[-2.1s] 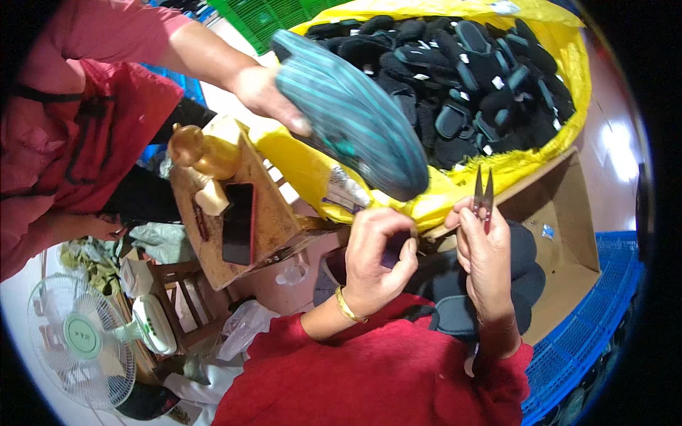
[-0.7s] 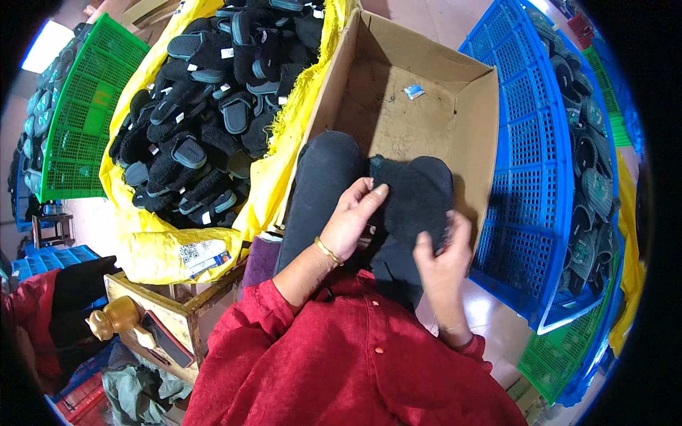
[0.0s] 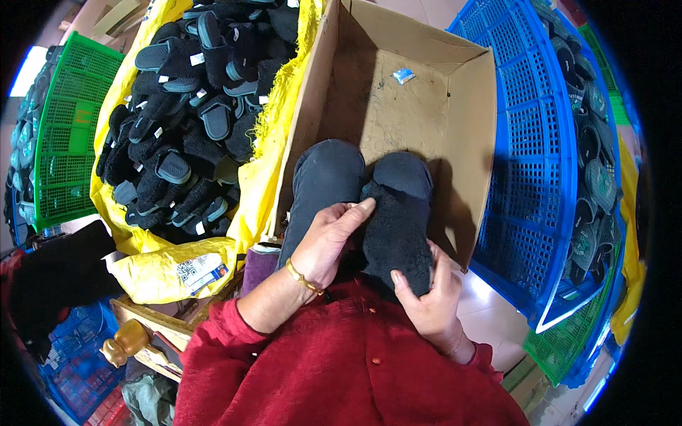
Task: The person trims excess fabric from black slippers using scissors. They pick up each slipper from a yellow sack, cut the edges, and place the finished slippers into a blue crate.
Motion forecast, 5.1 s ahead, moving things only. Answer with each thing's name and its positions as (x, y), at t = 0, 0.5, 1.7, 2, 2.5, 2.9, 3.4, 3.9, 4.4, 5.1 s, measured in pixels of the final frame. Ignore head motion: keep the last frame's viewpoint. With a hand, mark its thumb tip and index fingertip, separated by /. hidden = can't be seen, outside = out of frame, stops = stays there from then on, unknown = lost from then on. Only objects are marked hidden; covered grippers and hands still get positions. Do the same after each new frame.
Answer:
black slipper with teal striped upper: (394, 240) (370, 243) (385, 239) (372, 238) (366, 231) (357, 231) (366, 232) (380, 210) (369, 204) (363, 222)
small thread snip scissors: hidden hidden (421, 215) (413, 216) (417, 213) (410, 213) (403, 224) (416, 209) (399, 206) (385, 203)
left hand: (371, 206)/(376, 212) (358, 243)/(346, 226) (359, 252)/(373, 233) (339, 269)/(350, 240) (344, 263)/(341, 248) (360, 285)/(356, 279) (358, 255)/(338, 235) (365, 223)/(356, 205) (373, 227)/(360, 218) (362, 260)/(352, 234)
right hand: (396, 274)/(427, 239) (373, 268)/(386, 240) (388, 229)/(392, 217) (380, 230)/(387, 216) (377, 225)/(387, 214) (359, 223)/(373, 214) (379, 244)/(384, 222) (388, 228)/(398, 214) (375, 232)/(376, 210) (370, 234)/(368, 213)

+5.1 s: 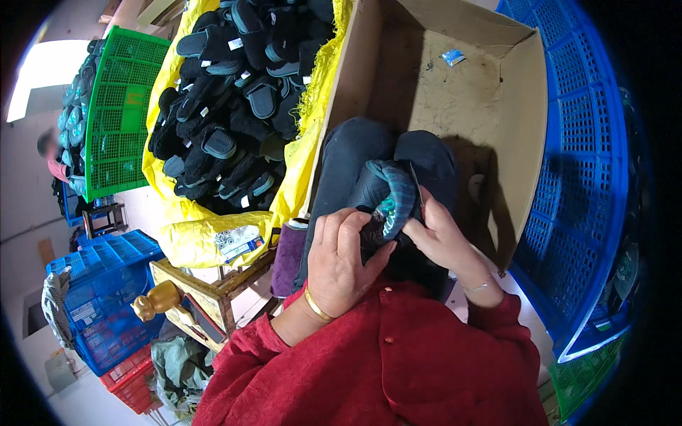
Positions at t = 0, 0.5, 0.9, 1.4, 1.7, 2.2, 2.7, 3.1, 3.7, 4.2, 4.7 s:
black slipper with teal striped upper: (384, 204) (378, 201) (359, 200) (383, 213) (387, 261) (402, 249) (410, 247) (403, 242) (413, 226) (412, 194) (408, 173)
small thread snip scissors: (417, 187) (415, 199) (386, 183) hidden hidden hidden hidden hidden hidden hidden (447, 152)
left hand: (383, 245)/(370, 216) (376, 239)/(365, 217) (374, 240)/(348, 219) (371, 261)/(361, 227) (359, 276)/(379, 238) (381, 266)/(390, 228) (386, 248)/(390, 228) (386, 251)/(390, 213) (401, 236)/(401, 197) (409, 191)/(394, 153) (405, 146)/(386, 122)
right hand: (396, 219)/(398, 196) (397, 226)/(383, 204) (372, 212)/(362, 197) (419, 225)/(416, 187) (400, 276)/(398, 235) (407, 268)/(417, 229) (417, 246)/(429, 226) (418, 246)/(430, 215) (426, 220)/(445, 195) (434, 179)/(451, 157) (433, 162)/(440, 160)

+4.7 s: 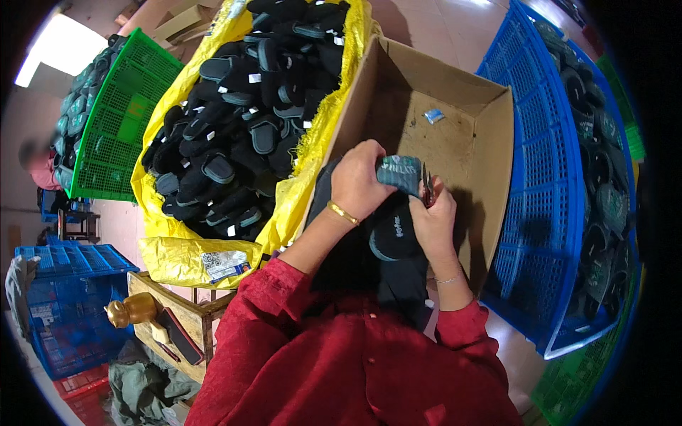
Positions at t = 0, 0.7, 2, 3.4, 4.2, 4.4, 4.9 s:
black slipper with teal striped upper: (395, 202) (388, 221) (397, 253) (405, 234) (389, 246) (389, 250) (388, 253)
small thread snip scissors: (427, 185) hidden (455, 206) hidden hidden (432, 214) (460, 223)
left hand: (394, 180)/(381, 160) (379, 208)/(373, 182) (390, 242)/(392, 230) (433, 251)/(434, 238) (411, 258)/(419, 243) (400, 263)/(413, 244) (338, 283)/(333, 247)
right hand: (416, 194)/(422, 192) (398, 220)/(412, 216) (444, 214)/(437, 212) (440, 206)/(427, 218) (423, 216)/(420, 223) (421, 221)/(420, 233) (455, 221)/(437, 227)

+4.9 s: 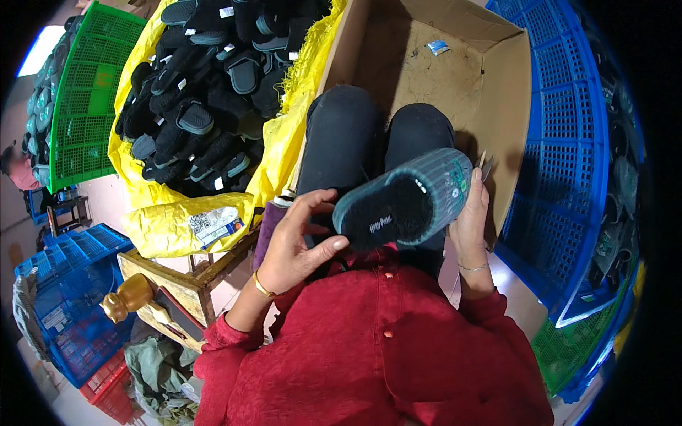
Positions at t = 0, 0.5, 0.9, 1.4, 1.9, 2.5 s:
black slipper with teal striped upper: (405, 202) (407, 191) (405, 192) (412, 184) (405, 188) (405, 195)
small thread snip scissors: (484, 168) (494, 165) (492, 176) (491, 154) (474, 219) (484, 164)
left hand: (349, 244)/(340, 198) (347, 197)/(350, 159) (344, 196)/(352, 162) (373, 195)/(371, 189) (346, 171)/(345, 171) (299, 212)/(315, 208)
right hand: (479, 166)/(457, 171) (493, 172)/(473, 182) (479, 178)/(472, 189) (489, 154)/(470, 155) (463, 219)/(472, 200) (476, 186)/(474, 172)

